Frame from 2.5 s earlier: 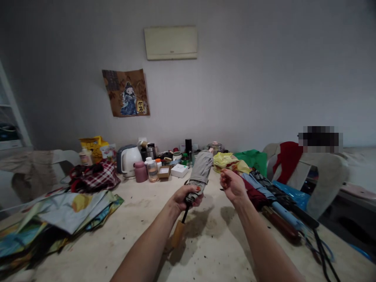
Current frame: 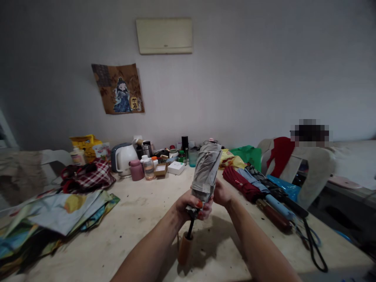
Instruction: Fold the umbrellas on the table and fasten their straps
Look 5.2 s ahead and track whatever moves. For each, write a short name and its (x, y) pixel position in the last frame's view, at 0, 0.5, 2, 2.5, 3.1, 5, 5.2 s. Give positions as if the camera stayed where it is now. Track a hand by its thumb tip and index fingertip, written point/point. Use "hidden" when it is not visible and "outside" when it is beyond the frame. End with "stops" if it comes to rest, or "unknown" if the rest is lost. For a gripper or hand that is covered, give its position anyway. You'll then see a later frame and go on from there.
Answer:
grey folding umbrella with wooden handle: (204, 180) (198, 172) (197, 174) (196, 176) (195, 172) (247, 180) (238, 180)
left hand: (198, 207)/(210, 200) (191, 193)/(202, 186) (198, 189)/(196, 185) (198, 190)/(197, 185) (201, 187)/(192, 172) (209, 196)/(207, 191) (183, 204)/(183, 194)
right hand: (200, 192)/(201, 193) (208, 173)/(213, 181) (200, 180)/(202, 185) (198, 182)/(200, 188) (199, 186)/(196, 185) (261, 188)/(260, 181) (240, 182)/(243, 176)

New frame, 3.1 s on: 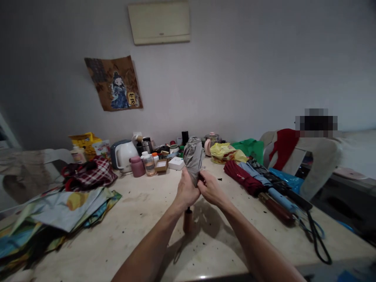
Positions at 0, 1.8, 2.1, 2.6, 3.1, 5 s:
grey folding umbrella with wooden handle: (192, 168) (248, 176) (237, 177) (292, 194) stops
yellow, green and blue patterned umbrella: (60, 211) (60, 211) (60, 211) (37, 229) (34, 198) (286, 83)
left hand: (201, 183)/(192, 168) (210, 192)/(208, 186) (183, 200)/(183, 190) (37, 272)/(22, 270) outside/(11, 255) (273, 226)/(262, 213)
right hand: (199, 181)/(197, 181) (263, 182)/(263, 175) (242, 176)/(245, 170) (197, 182)/(198, 175) (198, 186)/(197, 181) (260, 84)/(258, 103)

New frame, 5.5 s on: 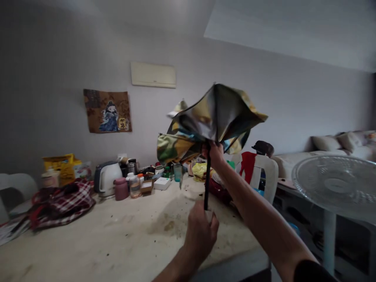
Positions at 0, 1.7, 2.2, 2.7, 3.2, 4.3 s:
yellow, green and blue patterned umbrella: (210, 125) (191, 152) (194, 154) (202, 155) (204, 145) (203, 128)
left hand: (209, 210)/(209, 205) (180, 182)/(184, 183) (190, 180)/(189, 179) (191, 174)/(190, 176) (200, 180)/(201, 185) (206, 169)/(206, 175)
right hand: (205, 137)/(208, 144) (194, 155)/(198, 156) (192, 160)/(194, 164) unknown

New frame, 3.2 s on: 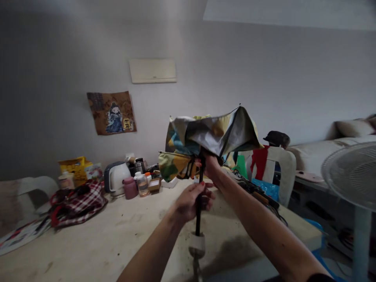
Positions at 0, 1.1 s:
yellow, green and blue patterned umbrella: (204, 143) (206, 123)
left hand: (205, 180)/(207, 185) (211, 167)/(212, 174)
right hand: (197, 149)/(202, 155) (204, 136)/(201, 139)

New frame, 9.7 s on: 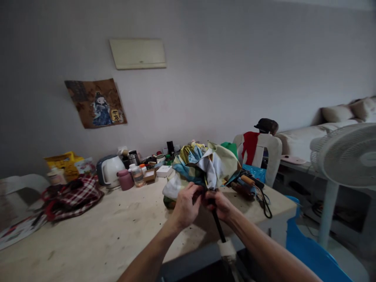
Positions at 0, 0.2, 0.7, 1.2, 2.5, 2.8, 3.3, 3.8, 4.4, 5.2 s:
yellow, green and blue patterned umbrella: (203, 168) (203, 169) (204, 172) (198, 176) (181, 159) (183, 162) (180, 165) stops
left hand: (200, 196)/(205, 195) (200, 180)/(194, 167) (209, 182)/(204, 171) (221, 142)/(209, 150) (174, 178)/(172, 178) (175, 174)/(177, 174) (179, 181)/(182, 178) (180, 182)/(184, 181) (177, 179)/(178, 174) (183, 184)/(187, 184)
right hand: (205, 196)/(206, 192) (203, 197)/(205, 192) (203, 198)/(205, 193) (195, 204)/(200, 198) (191, 168)/(194, 171) (188, 172)/(188, 174) (183, 177)/(182, 178) (183, 177)/(183, 178) (184, 179)/(182, 178) (185, 180)/(186, 180)

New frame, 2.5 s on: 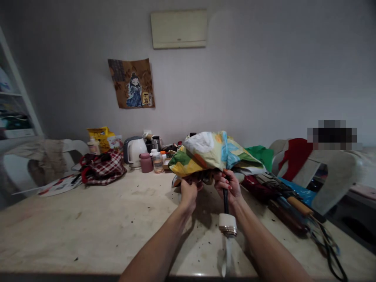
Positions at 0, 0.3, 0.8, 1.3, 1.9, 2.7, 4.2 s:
yellow, green and blue patterned umbrella: (210, 157) (213, 161) (208, 163) (208, 165) (208, 164) (207, 165) (213, 157)
left hand: (198, 176)/(195, 175) (201, 173)/(202, 173) (205, 183)/(209, 180) (206, 184)/(209, 183) (203, 180)/(204, 173) (209, 188)/(214, 188) unknown
right hand: (223, 171)/(225, 175) (217, 175)/(216, 176) (210, 178)/(208, 180) (209, 179)/(209, 180) (211, 181)/(208, 180) (211, 182)/(212, 182) (222, 182)/(226, 184)

